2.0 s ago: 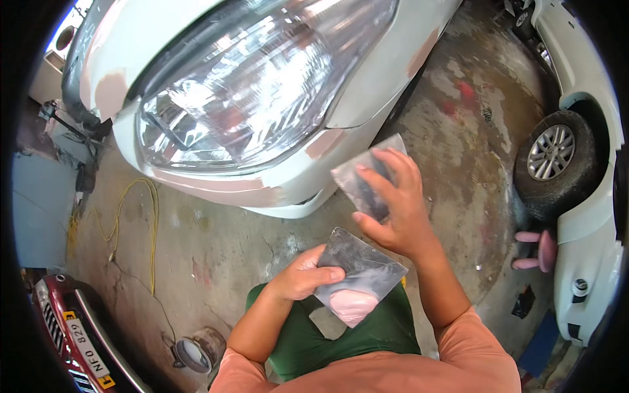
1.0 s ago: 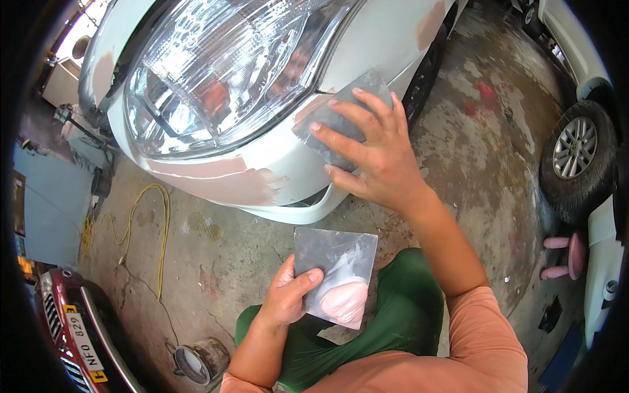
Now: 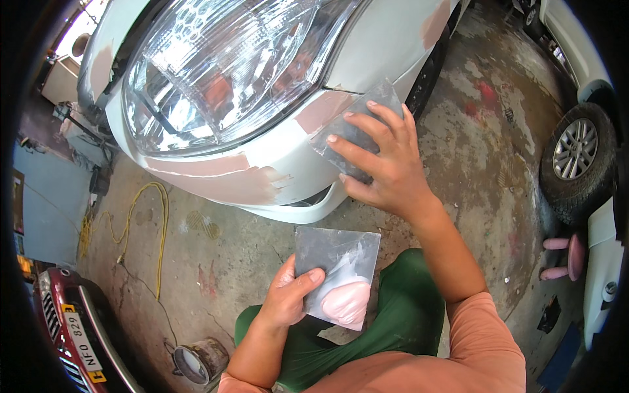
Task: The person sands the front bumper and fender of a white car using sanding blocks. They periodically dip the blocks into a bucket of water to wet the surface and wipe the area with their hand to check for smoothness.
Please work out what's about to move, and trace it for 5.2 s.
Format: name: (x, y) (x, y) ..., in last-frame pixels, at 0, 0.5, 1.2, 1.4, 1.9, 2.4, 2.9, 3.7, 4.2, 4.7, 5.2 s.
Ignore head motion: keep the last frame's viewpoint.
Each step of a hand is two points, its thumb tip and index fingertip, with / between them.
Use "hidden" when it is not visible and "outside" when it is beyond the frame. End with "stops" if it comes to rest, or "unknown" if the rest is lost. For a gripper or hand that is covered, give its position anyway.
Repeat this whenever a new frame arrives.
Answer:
dark metal plate with pink putty: (337, 275) (335, 275) (327, 277) (330, 276) (319, 275) (312, 274) (314, 276) (356, 241) (395, 233) (360, 214) (338, 216)
light gray metal putty spreader: (361, 131) (359, 126) (362, 125) (361, 132) (352, 132) (348, 150) (343, 157) (456, 215) (453, 249) (438, 256) (418, 272)
left hand: (318, 271)/(326, 249) (317, 271)/(324, 247) (311, 276)/(315, 248) (314, 275)/(319, 247) (306, 271)/(306, 241) (298, 272)/(299, 241) (300, 272)/(300, 242) (333, 235)/(339, 217) (380, 224)/(381, 206) (347, 234)/(331, 200) (326, 239)/(306, 207)
right hand: (350, 174)/(335, 144) (347, 172)/(334, 137) (342, 169)/(337, 137) (339, 170)/(339, 136) (318, 155)/(346, 113) (320, 172)/(344, 132) (317, 183)/(335, 143) (493, 225)/(466, 196) (445, 270)/(445, 255) (430, 282)/(415, 273) (426, 289)/(405, 273)

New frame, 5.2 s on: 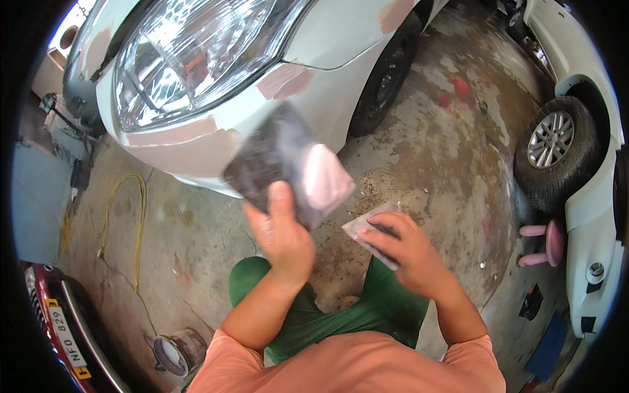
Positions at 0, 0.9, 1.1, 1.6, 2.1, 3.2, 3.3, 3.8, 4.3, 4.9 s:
dark metal plate with pink putty: (288, 167) (205, 184) (210, 182) (212, 183) (207, 189) (207, 193) (207, 194) (210, 193) stops
light gray metal putty spreader: (376, 234) (308, 98) (309, 95) (299, 100) (304, 107) (281, 134) (287, 134) (304, 100) (301, 123) (298, 127)
left hand: (277, 186)/(261, 161) (179, 200)/(172, 180) (183, 198)/(177, 176) (183, 200)/(179, 172) (179, 206)/(173, 179) stops
right hand: (387, 253)/(362, 233) (306, 119)/(284, 90) (304, 117)/(284, 88) (294, 120)/(276, 89) (293, 129)/(277, 99) (276, 157)/(259, 127) (285, 152)/(268, 123) (296, 116)/(287, 83) (296, 135)/(289, 105) (290, 141)/(278, 116)

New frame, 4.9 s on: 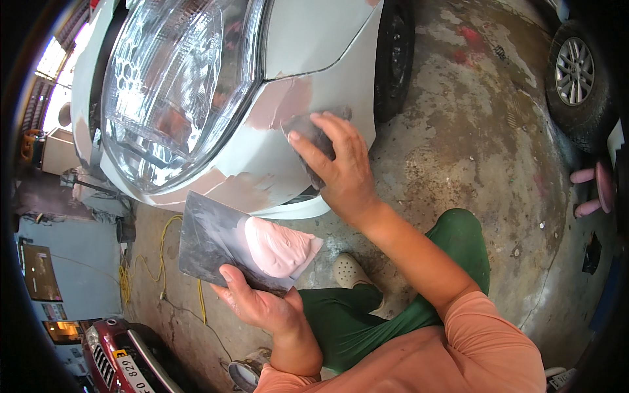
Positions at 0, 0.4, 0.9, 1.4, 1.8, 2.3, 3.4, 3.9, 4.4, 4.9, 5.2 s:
dark metal plate with pink putty: (244, 244) (244, 245) (245, 247) (263, 234) (305, 218) (355, 213) (272, 225) (219, 251) (213, 253) (220, 251) (222, 251)
light gray metal putty spreader: (316, 142) (323, 134) (332, 112) (394, 153) (444, 169) (416, 245) (426, 242) (307, 171) (289, 146) (295, 152) (285, 145)
left hand: (216, 271)/(205, 243) (221, 271)/(208, 243) (224, 273)/(209, 245) (240, 256)/(231, 229) (277, 231)/(274, 209) (338, 212)/(339, 195) (249, 251)/(235, 229) (198, 276)/(192, 252) (192, 279)/(191, 253) (198, 276)/(196, 252) (198, 276)/(197, 252)
right hand: (313, 159)/(289, 139) (327, 168)/(295, 158) (342, 147)/(306, 147) (398, 172)/(394, 142) (468, 166)/(444, 154) (414, 257)/(404, 239) (440, 251)/(425, 233) (330, 176)/(320, 140) (314, 146)/(294, 119) (321, 150)/(300, 122) (315, 147)/(292, 120)

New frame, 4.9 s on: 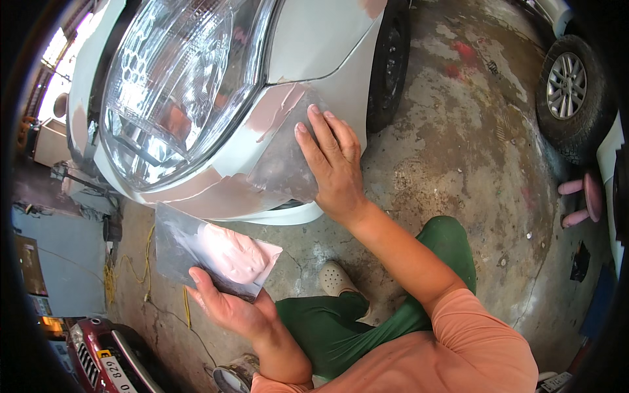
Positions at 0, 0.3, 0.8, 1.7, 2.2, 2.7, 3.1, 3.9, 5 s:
dark metal plate with pink putty: (212, 252) (215, 252) (214, 254) (220, 252) (222, 253) (228, 250) (229, 251) (232, 251) (311, 233)
light gray metal putty spreader: (290, 157) (281, 149) (279, 154) (298, 154) (320, 164) (320, 114) (313, 143) (306, 136) (426, 195)
left hand: (189, 276)/(188, 251) (190, 275)/(189, 251) (190, 278)/(188, 254) (194, 276)/(190, 250) (196, 275)/(192, 249) (201, 274)/(196, 247) (202, 274)/(198, 248) (208, 274)/(196, 246) (284, 251)/(274, 220)
right hand: (315, 157)/(297, 128) (309, 153)/(289, 125) (306, 158)/(289, 129) (322, 158)/(304, 132) (341, 171)/(334, 134) (342, 140)/(327, 98) (326, 159)/(308, 129) (315, 169)/(289, 150) (427, 214)/(420, 195)

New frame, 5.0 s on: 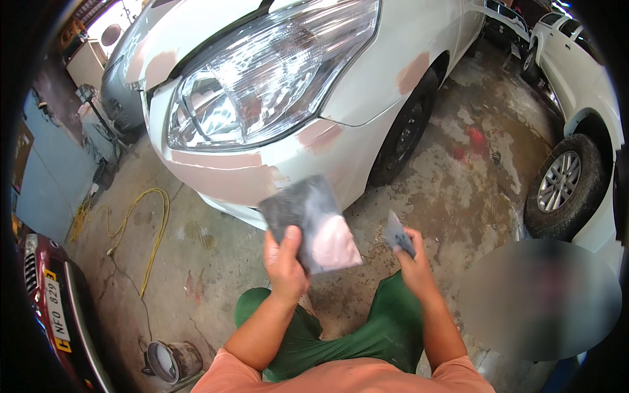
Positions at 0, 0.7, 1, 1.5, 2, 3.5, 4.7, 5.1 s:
dark metal plate with pink putty: (311, 224) (243, 219) (266, 217) (316, 241) (243, 263) (154, 256) (126, 153) (119, 162)
light gray metal putty spreader: (399, 234) (337, 164) (340, 184) (361, 273) (316, 264) (159, 217) (133, 130) (127, 139)
left hand: (289, 228)/(287, 207) (217, 227)/(220, 204) (242, 223)/(243, 202) (304, 237)/(307, 228) (239, 275)/(229, 258) (145, 256)/(160, 247) (121, 152)/(130, 149) (113, 160)/(121, 156)
right hand: (395, 249)/(394, 233) (345, 151)/(335, 146) (346, 179)/(340, 170) (359, 274)/(346, 251) (327, 284)/(305, 278) (157, 214)/(164, 213) (277, 176)/(318, 172) (242, 165)/(276, 181)

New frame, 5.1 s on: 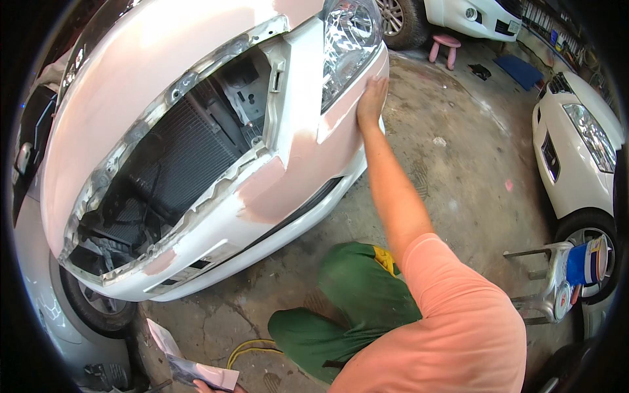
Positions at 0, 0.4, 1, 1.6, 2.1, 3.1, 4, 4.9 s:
dark metal plate with pink putty: (201, 374) (205, 383) (206, 340) (228, 314) (261, 316) (363, 269) (438, 205) (422, 189)
light gray metal putty spreader: (164, 340) (167, 348) (174, 268) (190, 193) (247, 225) (405, 178) (355, 131) (349, 144)
stained water bucket: (492, 317) (492, 317) (492, 317) (486, 326) (492, 348) hidden hidden hidden
left hand: (194, 383)/(189, 367) (198, 391)/(193, 376) (202, 337)/(193, 325) (221, 285)/(214, 279) (241, 302)/(242, 263) (351, 268)/(350, 252) (429, 201)/(428, 198) (409, 184)/(413, 184)

